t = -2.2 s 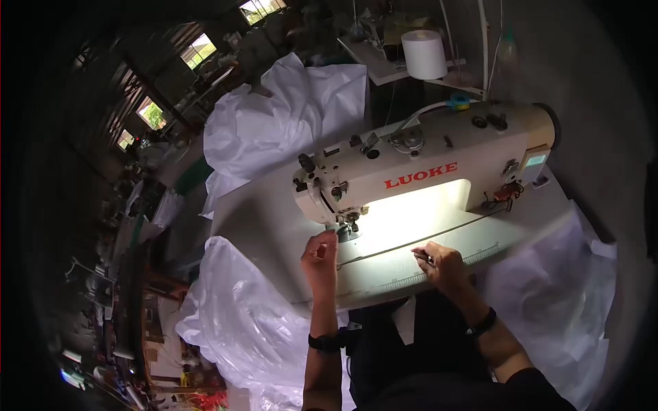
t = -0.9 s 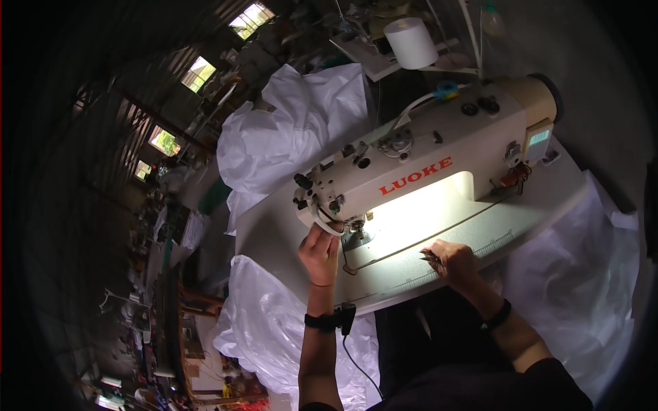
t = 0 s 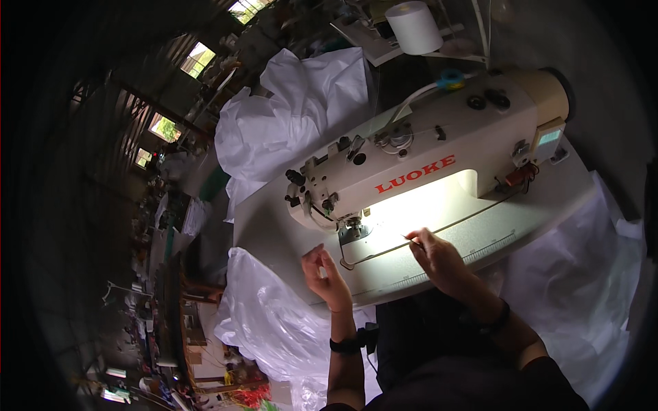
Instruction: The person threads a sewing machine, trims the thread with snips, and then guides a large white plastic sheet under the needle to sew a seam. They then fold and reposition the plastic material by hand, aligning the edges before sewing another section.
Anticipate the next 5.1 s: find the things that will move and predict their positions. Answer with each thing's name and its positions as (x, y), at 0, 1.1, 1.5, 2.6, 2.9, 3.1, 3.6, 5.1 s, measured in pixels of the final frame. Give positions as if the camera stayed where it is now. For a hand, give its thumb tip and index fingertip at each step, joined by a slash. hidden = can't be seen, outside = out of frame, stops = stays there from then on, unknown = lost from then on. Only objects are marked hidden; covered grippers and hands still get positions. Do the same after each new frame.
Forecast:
small dark thread snips: (417, 244) (380, 229) (369, 233) (384, 211) (390, 238) (392, 224) (386, 214) (413, 294)
white sewing thread: hidden (375, 244) (367, 238) (373, 230) (375, 244) (376, 238) (374, 233) hidden
left hand: (324, 252)/(322, 247) (381, 270)/(380, 265) (380, 269)/(379, 265) (383, 269)/(382, 265) (381, 269)/(380, 265) (379, 268)/(379, 265) (380, 269)/(381, 266) (418, 350)/(420, 350)
right hand: (413, 245)/(413, 243) (372, 234)/(376, 227) (368, 231)/(363, 223) (363, 207)/(369, 205) (365, 234)/(370, 234) (372, 223)/(376, 219) (368, 212)/(375, 212) (412, 300)/(395, 298)

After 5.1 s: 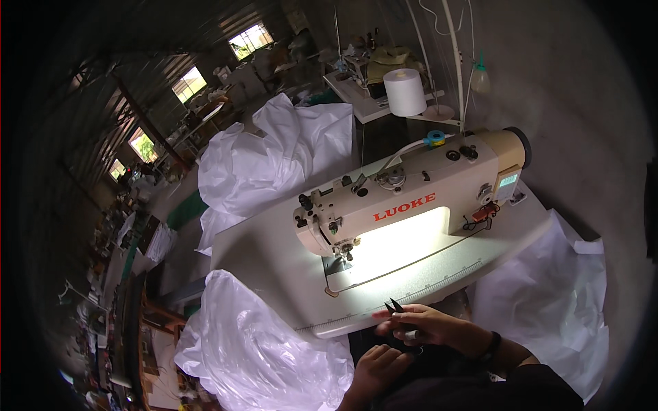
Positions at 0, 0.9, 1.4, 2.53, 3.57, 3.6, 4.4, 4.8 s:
small dark thread snips: (398, 311) hidden hidden (367, 251) (340, 249) (340, 249) (356, 248) (357, 248)
white sewing thread: hidden hidden (356, 323) (338, 240) (320, 237) (320, 237) (344, 227) (334, 238)
left hand: (405, 363)/(409, 360) (382, 333)/(384, 331) (373, 327)/(364, 326) (305, 254)/(297, 243) (306, 253)/(301, 243) (307, 253)/(301, 244) (197, 362)/(191, 314) (234, 281)/(224, 267)
right hand: (398, 316)/(380, 317) (402, 330)/(414, 317) (369, 331)/(359, 321) (346, 247)/(351, 242) (340, 242)/(339, 234) (340, 242)/(340, 234) (350, 245)/(349, 234) (348, 247)/(345, 233)

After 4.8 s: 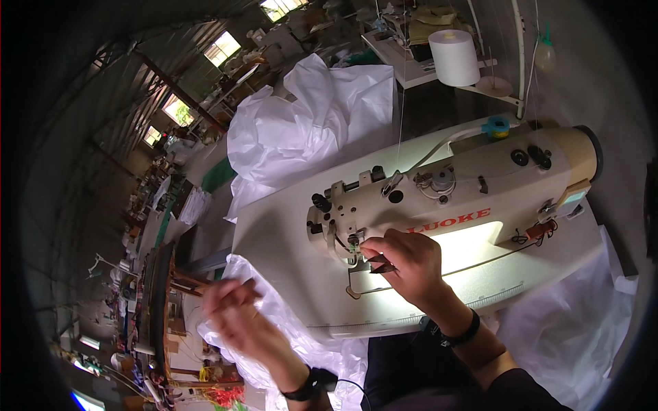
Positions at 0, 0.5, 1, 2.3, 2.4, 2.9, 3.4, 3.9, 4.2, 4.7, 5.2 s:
small dark thread snips: (382, 264) (369, 264) (359, 262) (423, 348) (422, 341) (459, 305) hidden hidden hidden hidden (458, 276)
white sewing thread: (356, 250) (341, 246) (336, 247) (399, 342) (402, 340) (360, 292) (369, 262) (362, 264) (365, 263) (369, 279) (369, 255)
left hand: (228, 307)/(219, 286) (322, 257)/(319, 245) (330, 254)/(326, 247) (383, 343)/(388, 340) (383, 344)/(385, 343) (358, 301)/(358, 301) (366, 266)/(364, 265) (362, 269)/(363, 270) (366, 269)/(365, 269) (375, 285)/(373, 286) (368, 259)/(365, 258)
right hand: (372, 260)/(369, 246) (363, 258)/(361, 246) (359, 254)/(356, 244) (415, 354)/(419, 345) (416, 347)/(424, 341) (447, 308)/(448, 295) (593, 130)/(594, 123) (569, 101)/(571, 100) (581, 100)/(579, 92) (571, 80)/(568, 76) (450, 274)/(455, 275)

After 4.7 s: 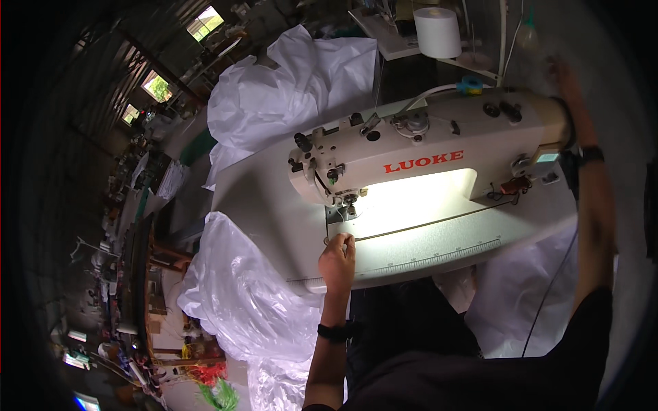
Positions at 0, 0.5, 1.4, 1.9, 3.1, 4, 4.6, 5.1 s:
small dark thread snips: hidden (429, 234) hidden hidden (380, 216) (375, 220) (387, 228) (387, 228)
white sewing thread: (347, 232) (346, 210) (354, 210) (360, 210) (349, 207) (349, 206) (353, 205) (370, 235)
left hand: (352, 238)/(350, 239) (345, 214)/(342, 213) (355, 215)/(353, 213) (358, 215)/(356, 213) (347, 211)/(346, 211) (349, 209)/(346, 208) (350, 207)/(345, 205) (365, 240)/(365, 235)
right hand: (551, 61)/(549, 58) (426, 227)/(432, 229) (390, 230)/(392, 223) (368, 211)/(371, 212) (389, 213)/(399, 205) (386, 215)/(393, 202) (358, 205)/(367, 204) (376, 231)/(380, 231)

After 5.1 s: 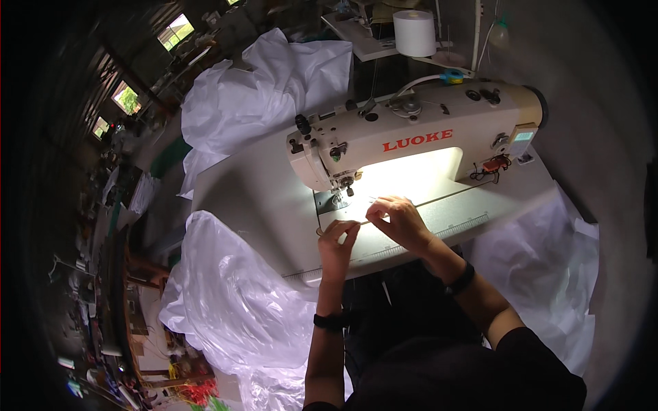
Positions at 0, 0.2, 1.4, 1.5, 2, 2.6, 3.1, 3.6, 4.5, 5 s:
small dark thread snips: (391, 201) (391, 201) (391, 201) (392, 198) (390, 186) stops
white sewing thread: (363, 222) (360, 222) (321, 231) (328, 221) (330, 211) (332, 200) stops
left hand: (358, 227)/(357, 223) (341, 235)/(340, 233) (318, 235)/(316, 233) (328, 227)/(325, 225) (309, 234)/(311, 235) (331, 201)/(328, 203) stops
right hand: (370, 216)/(373, 217) (390, 210)/(394, 207) (397, 212)/(395, 200) (386, 203)/(387, 193) (392, 190)/(395, 189) (391, 192)/(393, 188) (388, 197)/(392, 189) stops

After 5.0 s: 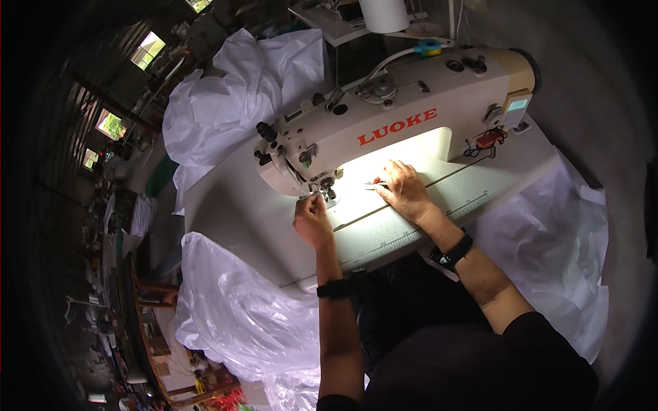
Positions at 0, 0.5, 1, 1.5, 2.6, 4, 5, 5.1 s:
small dark thread snips: (377, 185) (380, 188) (370, 189) (359, 190) (377, 180) (374, 182) (399, 186) (399, 186)
white sewing thread: (320, 195) (319, 195) (337, 200) (336, 199) (321, 197) stops
left hand: (320, 199)/(316, 197) (320, 199)/(316, 199) (334, 204)/(330, 202) (334, 203)/(331, 202) (320, 199)/(318, 200) stops
right hand: (378, 187)/(381, 180) (381, 191)/(383, 181) (339, 202)/(341, 190) (360, 196)/(361, 182) (374, 188)/(382, 174) (374, 190)/(379, 175) (341, 191)/(341, 183) (342, 191)/(341, 184)

